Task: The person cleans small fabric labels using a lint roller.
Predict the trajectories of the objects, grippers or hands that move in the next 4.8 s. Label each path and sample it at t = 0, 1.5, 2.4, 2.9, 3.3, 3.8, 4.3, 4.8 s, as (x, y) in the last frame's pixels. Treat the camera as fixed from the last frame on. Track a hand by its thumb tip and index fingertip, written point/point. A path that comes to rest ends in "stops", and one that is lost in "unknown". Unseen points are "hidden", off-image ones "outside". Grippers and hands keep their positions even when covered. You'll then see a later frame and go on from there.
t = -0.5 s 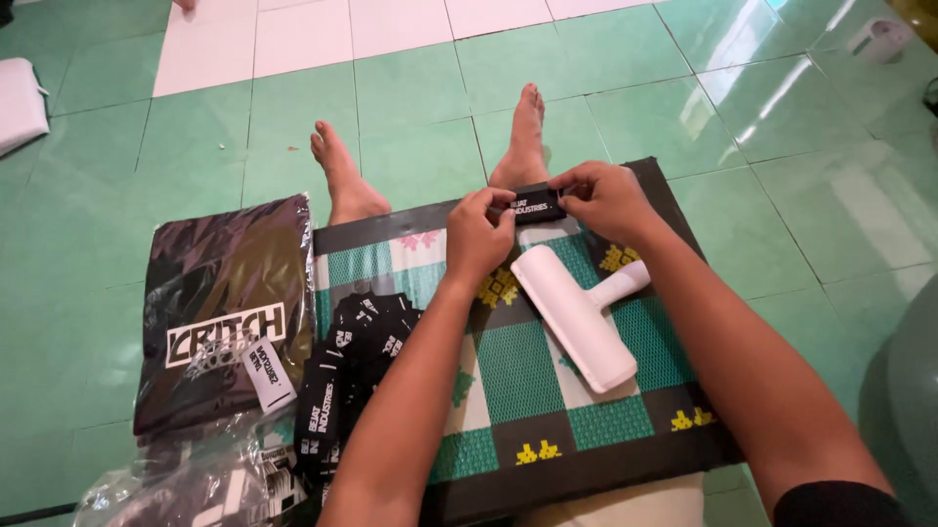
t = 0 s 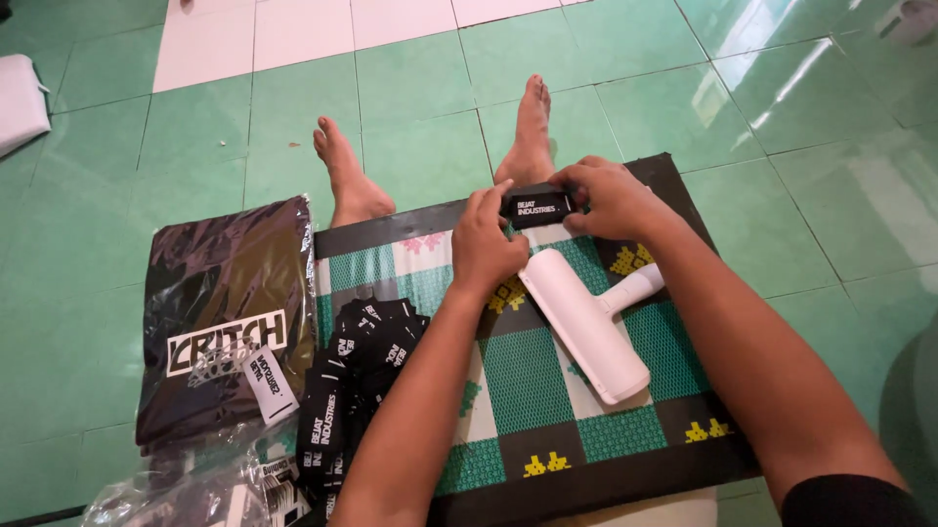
left hand: (515, 240)/(513, 183) (514, 232)/(516, 179) (518, 232)/(518, 189) (519, 233)/(515, 202) stops
right hand: (567, 222)/(554, 188) (570, 213)/(565, 189) (564, 226)/(553, 194) (566, 217)/(560, 199) (565, 218)/(562, 199) (566, 212)/(562, 197) (541, 224)/(538, 206) (566, 220)/(564, 204)

